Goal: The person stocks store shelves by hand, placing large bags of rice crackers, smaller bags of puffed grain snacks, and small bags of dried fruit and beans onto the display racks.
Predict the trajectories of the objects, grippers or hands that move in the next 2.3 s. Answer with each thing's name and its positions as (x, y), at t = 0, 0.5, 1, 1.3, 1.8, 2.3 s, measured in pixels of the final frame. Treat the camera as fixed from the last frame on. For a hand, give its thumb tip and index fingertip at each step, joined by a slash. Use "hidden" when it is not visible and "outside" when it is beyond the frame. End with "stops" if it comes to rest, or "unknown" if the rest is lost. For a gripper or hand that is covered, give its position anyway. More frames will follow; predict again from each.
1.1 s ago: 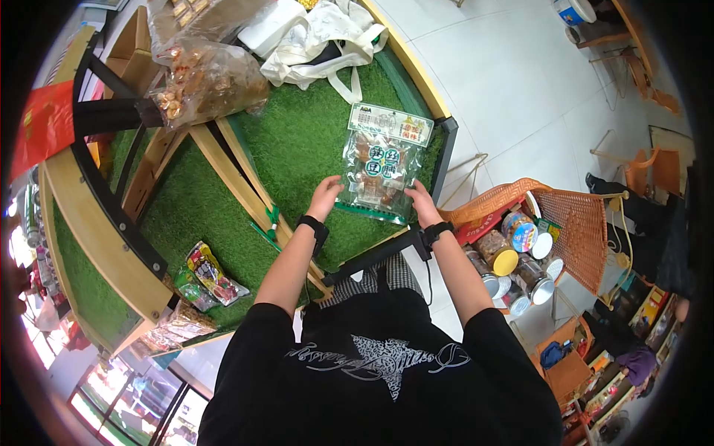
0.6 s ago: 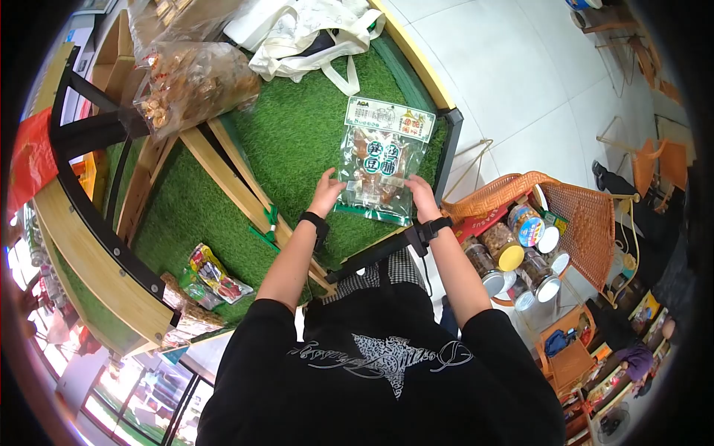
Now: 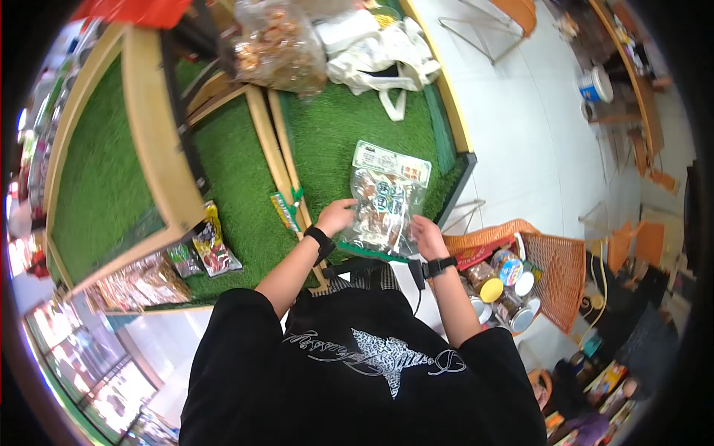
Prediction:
clear snack bag with green trim: (386, 201) (322, 230) (257, 225) (245, 230) stops
left hand: (351, 213)/(355, 202) (276, 271)/(281, 252) (237, 252)/(236, 238) (228, 262)/(225, 247) (256, 314)/(262, 302) (373, 378)/(378, 365)
right hand: (416, 218)/(411, 216) (362, 248)/(358, 243) (265, 233)/(270, 223) (252, 268)/(258, 258) (365, 345)/(363, 332) (431, 402)/(430, 393)

